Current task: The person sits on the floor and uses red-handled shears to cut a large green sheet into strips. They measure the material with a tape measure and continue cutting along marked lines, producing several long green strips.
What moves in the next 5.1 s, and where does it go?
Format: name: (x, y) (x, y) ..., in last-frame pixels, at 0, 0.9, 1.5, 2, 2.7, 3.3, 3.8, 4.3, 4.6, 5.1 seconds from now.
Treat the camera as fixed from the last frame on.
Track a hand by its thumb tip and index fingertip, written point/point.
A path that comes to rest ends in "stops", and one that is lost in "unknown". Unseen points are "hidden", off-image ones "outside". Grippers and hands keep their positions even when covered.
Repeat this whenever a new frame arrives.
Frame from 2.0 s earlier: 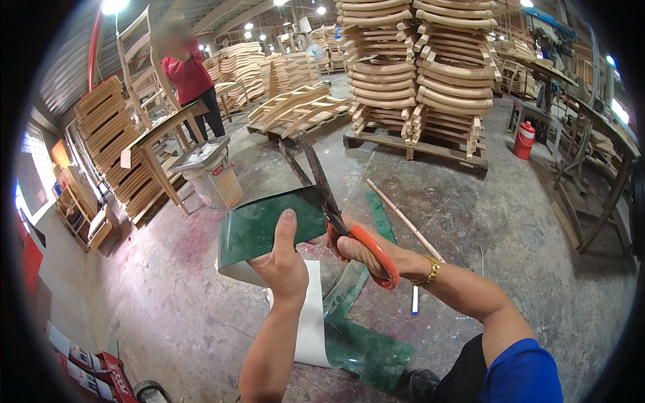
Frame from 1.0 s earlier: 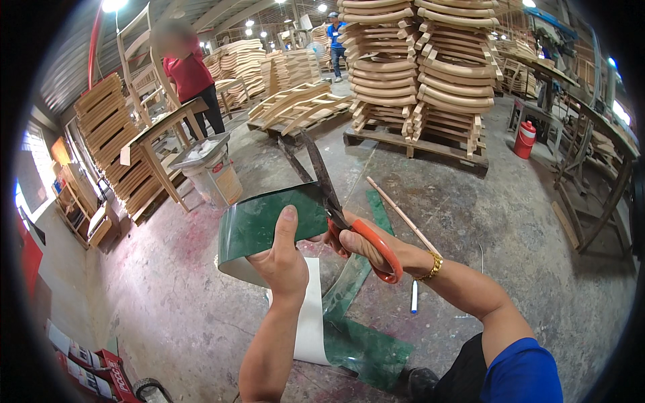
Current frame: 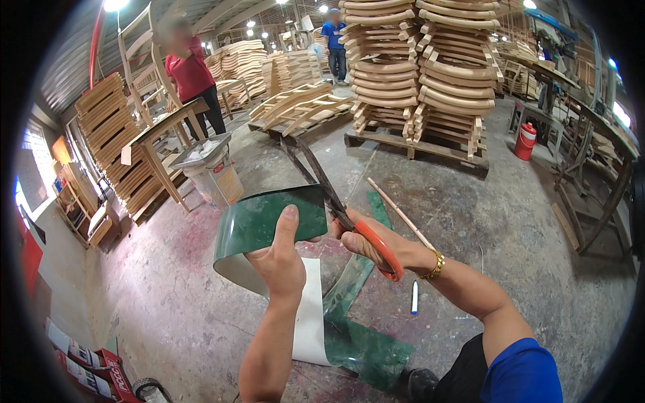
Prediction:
red-handled shears: (342, 216) (345, 230) (395, 250) (411, 321) (413, 274) (415, 275) (423, 272) (427, 271) (428, 265) (426, 278)
green strip: (247, 226) (249, 224) (382, 281) (339, 301) (357, 317) (358, 317) (362, 324) (369, 327) (376, 325) (391, 331)
left hand: (289, 209)/(284, 209) (287, 225)/(279, 213) (297, 251)/(341, 249) (316, 246)/(320, 238) (384, 286)/(388, 281) (385, 289)/(387, 287) (389, 301)/(394, 296) (395, 307)/(400, 304) (398, 308)/(402, 307) (398, 332)/(412, 323)
right hand: (338, 241)/(324, 215) (353, 252)/(345, 246) (388, 281)/(372, 250) (406, 349)/(396, 327) (411, 319)/(392, 262) (420, 320)/(387, 281) (442, 326)/(401, 290) (441, 327)/(414, 295) (448, 310)/(412, 269) (445, 330)/(416, 266)

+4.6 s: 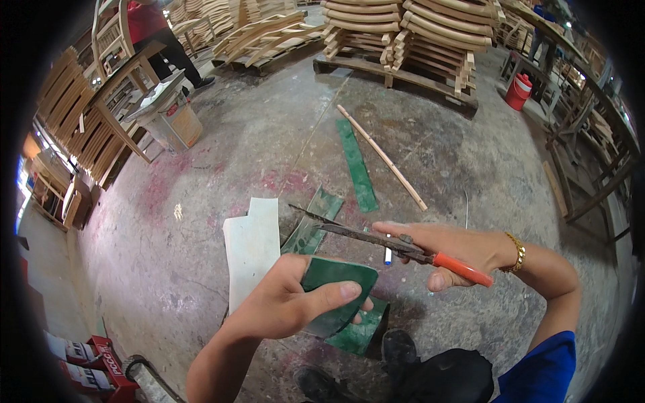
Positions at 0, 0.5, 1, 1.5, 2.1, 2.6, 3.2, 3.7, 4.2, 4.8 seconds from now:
red-handled shears: (403, 247) (394, 295) (380, 318) (484, 296) (488, 249) (473, 293) (462, 285) stops
green strip: (337, 290) (355, 299) (370, 312) (383, 302) (355, 265) (325, 130) stops
white marker: (388, 252) (388, 252) (388, 252) (388, 252) (388, 252) (388, 252) (388, 252) (388, 259) (356, 276) (333, 292)
blue marker cap: (485, 251) (485, 251) (485, 251) (485, 251) (485, 251) (485, 251) (481, 248) (427, 251) (396, 260) (371, 277)
left hand: (357, 289)/(364, 283) (357, 319)/(378, 305) (376, 331)/(384, 302) (373, 296)/(361, 276) (339, 263)/(327, 245) (293, 212)/(297, 180) (362, 281)/(354, 276) (382, 268)/(382, 255) (340, 283)/(350, 274) (334, 296)/(335, 283)
right hand: (430, 297)/(381, 225) (423, 324)/(386, 228) (429, 330)/(393, 250) (479, 325)/(446, 269) (475, 268)/(469, 231) (457, 313)/(465, 295) (481, 251)/(483, 246) (430, 258)/(427, 253) (383, 272)/(378, 264) (346, 278)/(340, 286)

